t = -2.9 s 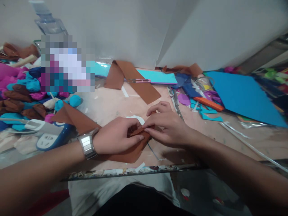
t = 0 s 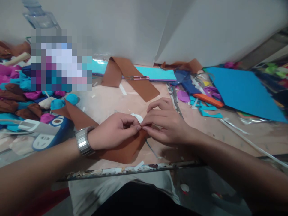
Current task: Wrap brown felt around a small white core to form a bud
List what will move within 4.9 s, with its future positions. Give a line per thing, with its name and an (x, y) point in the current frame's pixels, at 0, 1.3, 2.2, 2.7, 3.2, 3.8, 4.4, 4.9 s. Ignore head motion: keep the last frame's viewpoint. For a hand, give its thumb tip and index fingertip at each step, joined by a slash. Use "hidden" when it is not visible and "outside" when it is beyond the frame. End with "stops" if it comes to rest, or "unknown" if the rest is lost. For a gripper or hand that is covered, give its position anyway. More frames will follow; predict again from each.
long brown felt strip: (129, 149) (132, 149) (133, 148) (133, 148) (133, 147) (134, 148) (136, 138) (133, 146)
left hand: (143, 127)/(140, 135) (142, 129)/(139, 132) (142, 129)/(139, 137) (143, 131)/(136, 140) (139, 132)/(140, 139) (141, 131)/(136, 139) (130, 126)/(129, 133) (140, 130)/(138, 137)
right hand: (144, 125)/(144, 126) (144, 128)/(144, 130) (148, 126)/(148, 129) (146, 129)/(144, 128) (145, 125)/(143, 127) (146, 127)/(145, 128) (152, 118)/(151, 119) (147, 124)/(143, 126)

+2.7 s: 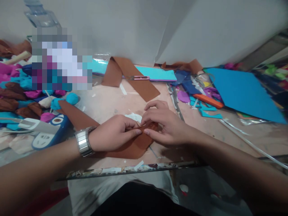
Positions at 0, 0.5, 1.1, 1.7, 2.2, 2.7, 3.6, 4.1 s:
long brown felt strip: (133, 148) (133, 147) (134, 148) (135, 137) (132, 146) stops
left hand: (142, 131)/(136, 140) (139, 132)/(140, 138) (141, 130)/(136, 139) (130, 126)/(129, 133) (140, 130)/(138, 137) (139, 129)/(137, 137) (142, 127)/(139, 132) (142, 125)/(139, 131)
right hand: (146, 129)/(144, 128) (145, 125)/(143, 126) (146, 127)/(145, 128) (152, 118)/(151, 119) (147, 124)/(143, 125) (147, 125)/(143, 128) (145, 124)/(143, 125) (145, 122)/(143, 123)

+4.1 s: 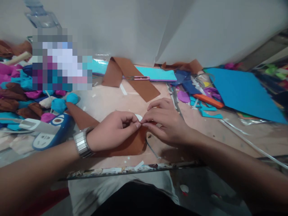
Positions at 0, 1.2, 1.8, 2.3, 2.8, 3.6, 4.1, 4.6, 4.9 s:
long brown felt strip: (133, 144) (130, 149) (131, 149) (134, 148) (134, 148) (135, 148) (132, 149) (131, 153) (132, 153)
left hand: (142, 125)/(139, 131) (139, 128)/(136, 132) (140, 129)/(136, 133) (140, 131)/(136, 133) (142, 130)/(139, 133) (141, 132)/(140, 134) (142, 132)/(137, 137) (142, 136)/(138, 141) (142, 137)/(138, 142)
right hand: (145, 122)/(143, 123) (146, 124)/(144, 126) (146, 125)/(143, 127) (147, 128)/(144, 131) (145, 127)/(144, 128) (146, 129)/(146, 131) (144, 129)/(144, 130) (145, 130)/(144, 132) (146, 131)/(146, 134)

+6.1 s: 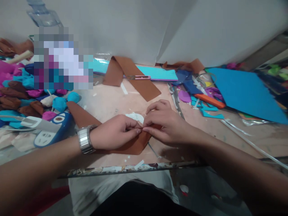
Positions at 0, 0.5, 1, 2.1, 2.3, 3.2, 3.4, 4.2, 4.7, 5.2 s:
long brown felt strip: (134, 145) (136, 144) (135, 144) (131, 145) (130, 146) (140, 141) (139, 141) (138, 143) (137, 145) (135, 146)
left hand: (141, 132)/(137, 140) (131, 135)/(139, 138) (128, 137)/(143, 138) (144, 127)/(137, 134) (143, 128)/(136, 134) (142, 132)/(138, 136) (141, 131)/(137, 136) (142, 131)/(139, 136) stops
right hand: (145, 128)/(146, 129) (144, 128)/(142, 127) (145, 129)/(139, 129) (145, 126)/(143, 127) (144, 126)/(143, 127) (146, 128)/(146, 131) (148, 128)/(145, 130) (148, 129)/(147, 131) (150, 128)/(148, 131) (147, 131)/(146, 134)

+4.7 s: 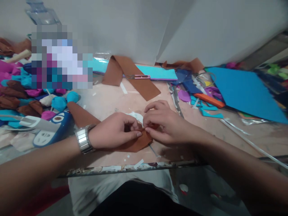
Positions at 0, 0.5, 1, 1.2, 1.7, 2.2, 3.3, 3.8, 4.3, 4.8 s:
long brown felt strip: (136, 144) (134, 146) (133, 147) (131, 149) (135, 145) (136, 143) (135, 143) (133, 143) (133, 144) (135, 145)
right hand: (149, 128)/(147, 130) (146, 130)/(145, 133) (146, 130)/(144, 132) (146, 130)/(146, 134) (147, 128)/(146, 130) (146, 128)/(145, 129) (144, 127)/(141, 129) stops

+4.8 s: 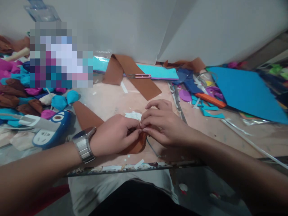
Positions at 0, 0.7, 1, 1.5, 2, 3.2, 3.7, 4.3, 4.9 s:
long brown felt strip: (136, 145) (136, 143) (136, 143) (138, 142) (137, 141) (129, 145) (130, 145) (132, 142) (137, 141)
left hand: (141, 131)/(138, 137) (142, 129)/(138, 134) (143, 129)/(141, 132) (143, 129)/(140, 134) (143, 131)/(139, 138) (144, 127)/(139, 136) (144, 128)/(139, 135) (142, 126)/(138, 131) (139, 129)/(136, 133)

